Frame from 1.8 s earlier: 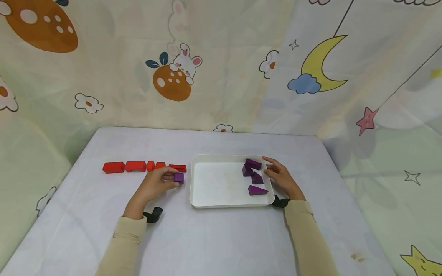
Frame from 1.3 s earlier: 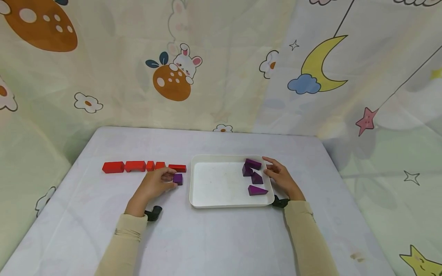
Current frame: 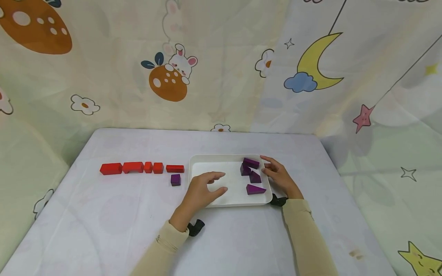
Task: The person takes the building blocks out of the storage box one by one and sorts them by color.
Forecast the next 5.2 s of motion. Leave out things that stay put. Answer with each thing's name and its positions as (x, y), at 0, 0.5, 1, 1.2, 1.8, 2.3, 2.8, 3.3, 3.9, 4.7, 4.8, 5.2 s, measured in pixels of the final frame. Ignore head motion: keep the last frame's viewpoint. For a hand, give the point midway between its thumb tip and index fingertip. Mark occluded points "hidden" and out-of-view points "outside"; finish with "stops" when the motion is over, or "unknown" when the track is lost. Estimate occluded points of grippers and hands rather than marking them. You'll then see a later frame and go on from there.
slender purple wedge block: (255, 189) (255, 189) (255, 189) (255, 189) (254, 189) (248, 184) (221, 179) (186, 174) (159, 177) (157, 181) stops
left hand: (226, 183) (245, 186) (253, 188) (255, 189) (255, 190) (248, 185) (219, 181) (183, 174) (156, 176) (152, 176) (152, 173) (178, 165)

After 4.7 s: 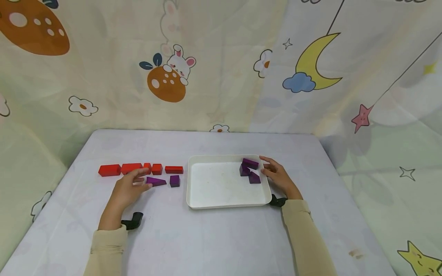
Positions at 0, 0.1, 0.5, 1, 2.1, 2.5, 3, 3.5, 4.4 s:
purple trapezoid block: (244, 170) (244, 170) (244, 170) (244, 170) (245, 171) (245, 170) (241, 167) (233, 162) (195, 163)
left hand: (151, 177) (151, 174) (177, 166) (217, 164) (244, 169) (247, 171) (243, 167) (234, 161) (193, 162)

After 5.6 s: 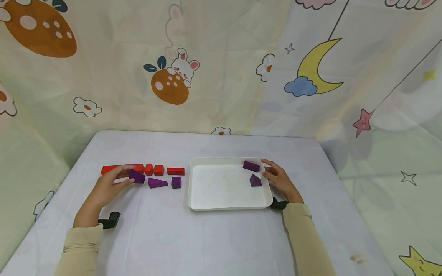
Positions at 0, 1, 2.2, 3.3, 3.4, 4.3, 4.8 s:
purple trapezoid block: (256, 181) (256, 181) (256, 181) (256, 180) (256, 180) (250, 173) (240, 168)
left hand: (134, 175) (144, 172) (230, 166) (258, 180) (258, 181) (252, 173) (243, 167)

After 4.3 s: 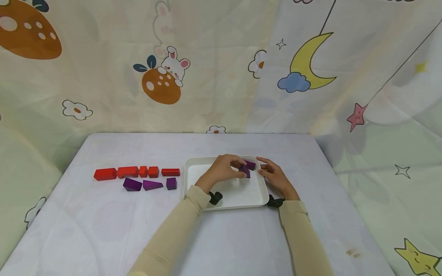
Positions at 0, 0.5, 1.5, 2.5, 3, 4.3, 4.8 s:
purple trapezoid block: (245, 172) (235, 167) (198, 167) (135, 174) (109, 178) (111, 187) (111, 187)
left hand: (248, 171) (238, 166) (198, 165) (131, 172) (105, 177) (122, 170) (158, 171)

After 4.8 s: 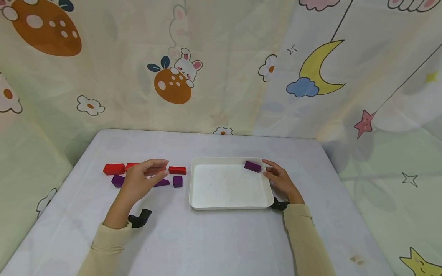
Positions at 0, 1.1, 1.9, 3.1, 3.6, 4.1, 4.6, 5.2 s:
long purple rectangular block: (253, 166) (253, 166) (253, 166) (253, 169) (246, 162) (225, 160) (190, 161) (154, 165)
left hand: (167, 168) (227, 159) (246, 163) (250, 169) (244, 162) (221, 160) (186, 161) (147, 164)

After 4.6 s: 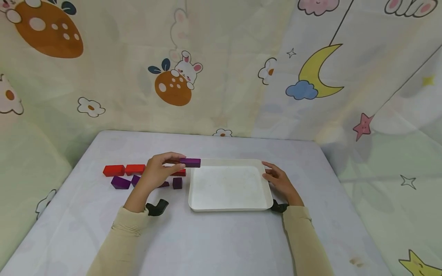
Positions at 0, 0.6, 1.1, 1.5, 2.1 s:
long purple rectangular block: (190, 163) (154, 167) (111, 172) (96, 178) (100, 183)
left hand: (186, 162) (147, 165) (104, 172) (90, 178) (92, 184)

